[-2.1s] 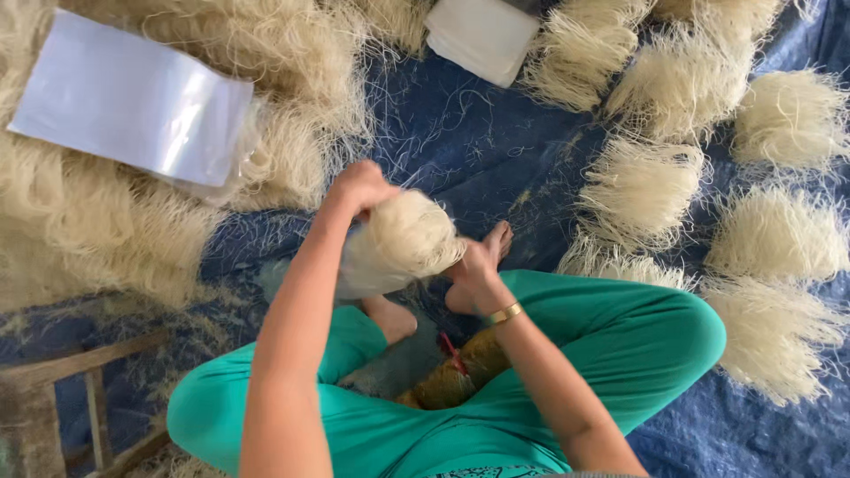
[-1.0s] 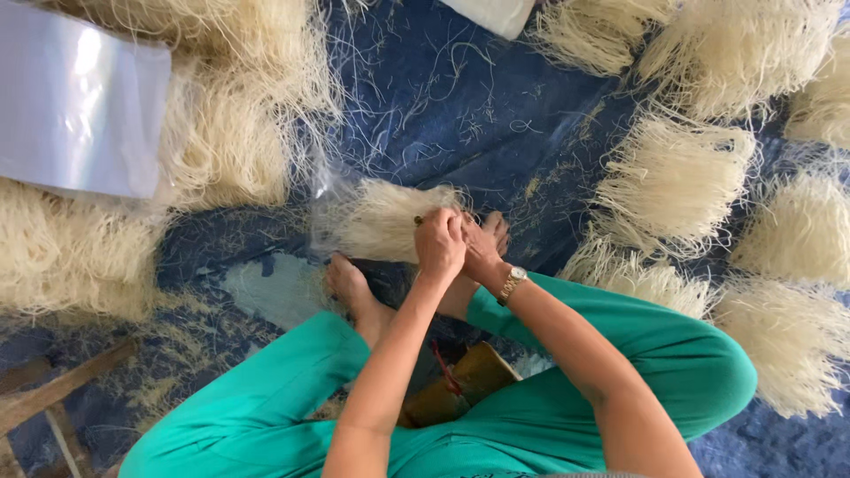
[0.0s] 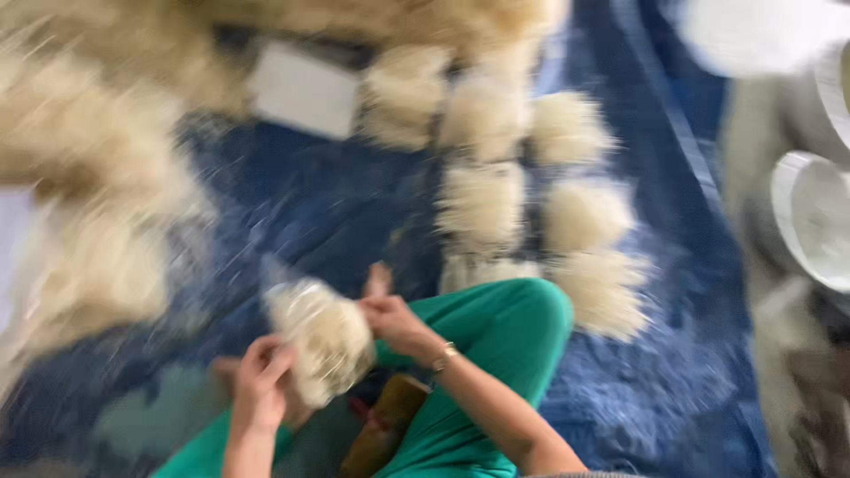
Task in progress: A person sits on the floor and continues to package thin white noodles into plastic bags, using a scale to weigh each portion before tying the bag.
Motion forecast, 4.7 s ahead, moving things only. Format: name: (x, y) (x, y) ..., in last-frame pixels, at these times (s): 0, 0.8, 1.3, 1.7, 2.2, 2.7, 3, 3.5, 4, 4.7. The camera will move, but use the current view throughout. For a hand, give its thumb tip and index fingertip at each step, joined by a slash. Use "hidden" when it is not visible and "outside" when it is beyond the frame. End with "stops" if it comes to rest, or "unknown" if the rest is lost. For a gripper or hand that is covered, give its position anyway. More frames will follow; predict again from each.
clear plastic bag of white noodles: (319, 337) (268, 337) (263, 316) (268, 315) (283, 331) (270, 315) (284, 326) (272, 321) (249, 334) (242, 345)
left hand: (289, 361)/(280, 351) (340, 365)/(309, 342) (315, 330)/(303, 319) (295, 318)/(300, 329) (280, 298)/(272, 311) (282, 306)/(270, 301) (263, 357)/(256, 360) (227, 314)/(220, 325) (210, 338)/(201, 336) (171, 372)/(169, 386)
right hand: (355, 319)/(353, 326) (311, 317)/(315, 326) (314, 311)/(298, 306) (316, 315)/(315, 305) (315, 337)/(337, 347) (286, 314)/(300, 315) (295, 318)/(312, 317) (304, 317)/(306, 317) (283, 344)/(288, 343) (288, 298)/(314, 299)

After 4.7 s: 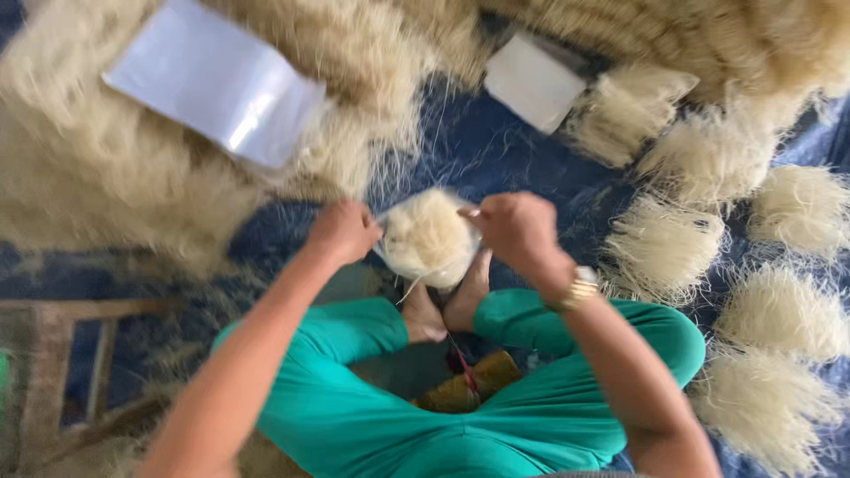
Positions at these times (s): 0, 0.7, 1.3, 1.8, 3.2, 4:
clear plastic bag of white noodles: (428, 238) (442, 210) (440, 206) (459, 213) (435, 236) (445, 253)
left hand: (377, 228)/(368, 239) (408, 217)/(406, 223) (411, 241)/(415, 209) (434, 237)/(459, 201) (486, 268)/(489, 263) (528, 299)/(523, 307)
right hand: (476, 221)/(497, 232) (476, 224)/(494, 225) (442, 248)/(453, 246) (448, 265)/(455, 260) (482, 283)/(479, 275) (459, 302)/(453, 277)

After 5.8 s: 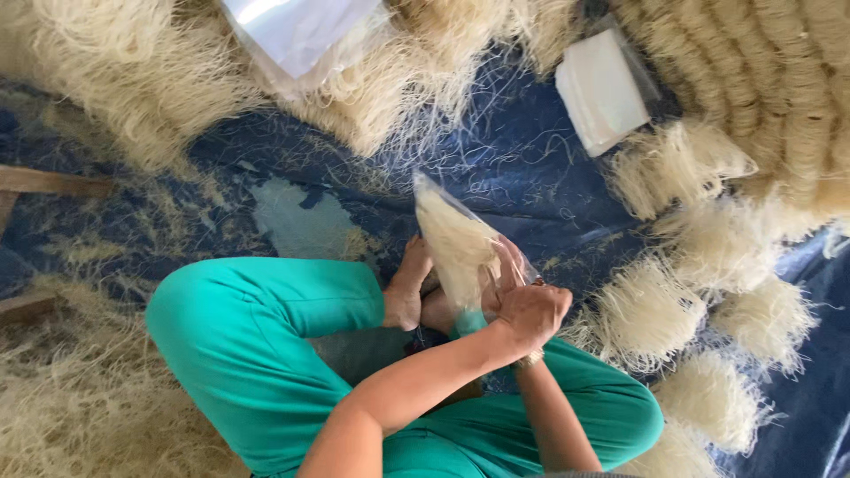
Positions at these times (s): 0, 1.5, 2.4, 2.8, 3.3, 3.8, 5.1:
clear plastic bag of white noodles: (465, 247) (489, 229) (475, 229) (465, 237) (475, 240) (477, 238) (467, 257)
left hand: (490, 285)/(501, 253) (496, 260)/(484, 227) (528, 291)/(528, 287) (507, 297)/(505, 286) (486, 303)/(491, 286) (495, 307)/(502, 285) (435, 306)/(429, 314)
right hand: (520, 309)/(531, 328) (490, 272)/(517, 245) (508, 269)/(494, 266) (490, 268)/(489, 280) (489, 302)/(493, 280) (469, 303)/(474, 274) (476, 276)/(499, 261)

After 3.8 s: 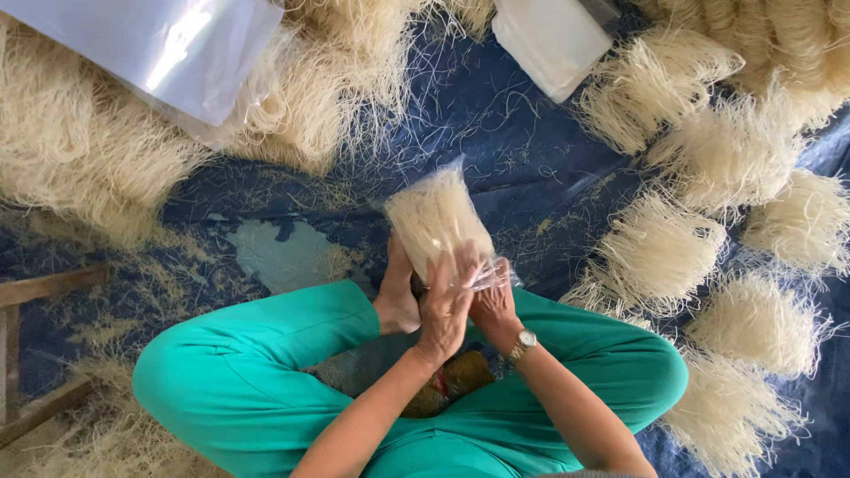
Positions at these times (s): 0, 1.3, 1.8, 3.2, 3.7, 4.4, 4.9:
clear plastic bag of white noodles: (442, 227) (435, 250) (438, 257) (457, 234) (455, 239) (452, 247) (432, 220)
left hand: (468, 295)/(472, 270) (415, 307)/(412, 316) (432, 242)/(404, 200) unknown
right hand: (458, 292)/(456, 262) (450, 266)/(470, 245) (443, 311)/(439, 283) (492, 220)/(480, 231) unknown

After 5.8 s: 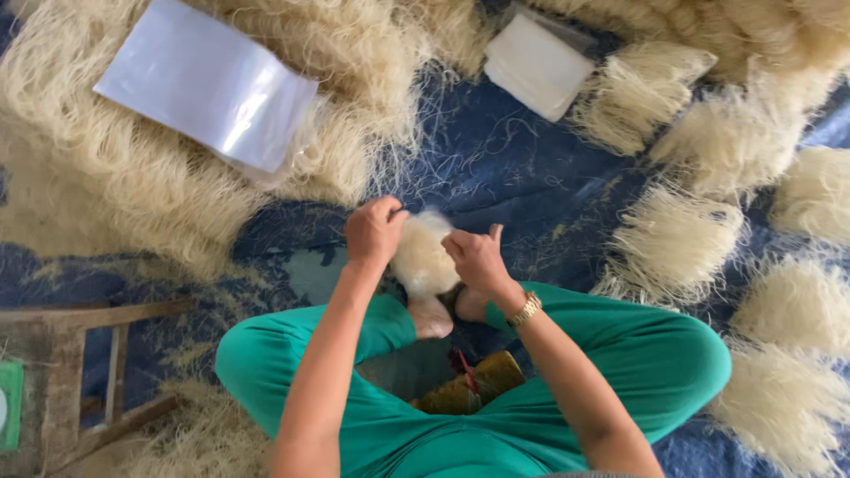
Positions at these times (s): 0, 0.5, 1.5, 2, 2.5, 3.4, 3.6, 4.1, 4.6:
clear plastic bag of white noodles: (424, 255) (437, 223) (439, 224) (446, 224) (456, 223) (454, 220) (444, 218) (448, 234) (441, 232)
left hand: (407, 221)/(402, 217) (379, 218)/(398, 214) (397, 245)/(410, 219) (417, 262)/(421, 218) (440, 260)/(466, 233) (479, 248)/(496, 223) (477, 244)/(492, 219) (455, 258)/(454, 246) (382, 246)/(381, 216)
right hand: (446, 247)/(457, 262) (476, 219)/(469, 202) (384, 239)/(406, 255) (409, 256)/(416, 260) (431, 262)/(442, 275) (463, 212)/(475, 210) (449, 223)/(447, 212) (471, 227)/(472, 219) (499, 244)/(496, 209)

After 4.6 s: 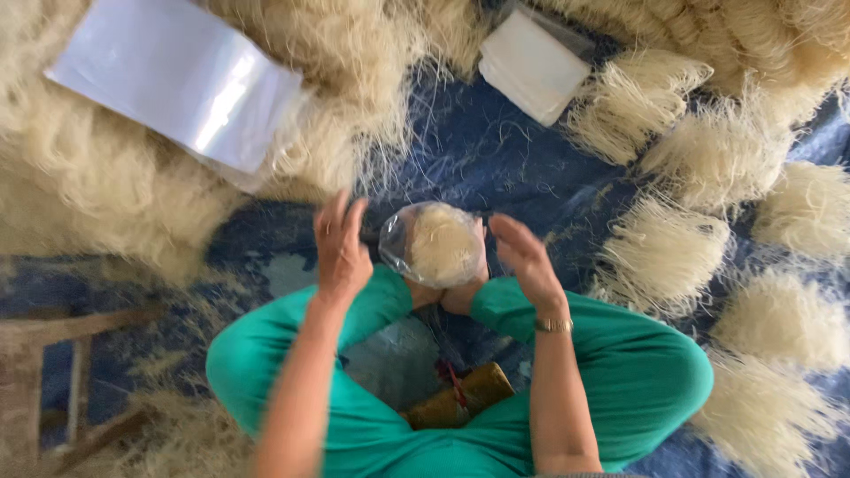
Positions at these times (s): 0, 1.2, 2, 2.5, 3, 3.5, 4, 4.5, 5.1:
clear plastic bag of white noodles: (436, 246) (454, 216) (450, 227) (451, 232) (452, 218) (457, 208) (474, 216) (483, 209) (471, 222)
left hand: (373, 258)/(372, 226) (429, 206)/(424, 197) (424, 206)/(422, 212) (437, 206)/(435, 216) (470, 224)/(466, 236) (476, 228)/(479, 226) (437, 251)/(437, 219) (495, 225)/(498, 214) (457, 204)/(457, 200)
right hand: (496, 261)/(494, 223) (500, 205)/(483, 220) (478, 218)/(471, 230) (477, 221)/(481, 228) (471, 223)/(474, 220) (512, 198)/(498, 213) (526, 198)/(510, 215) (512, 206)/(506, 225) (530, 212)/(525, 206)

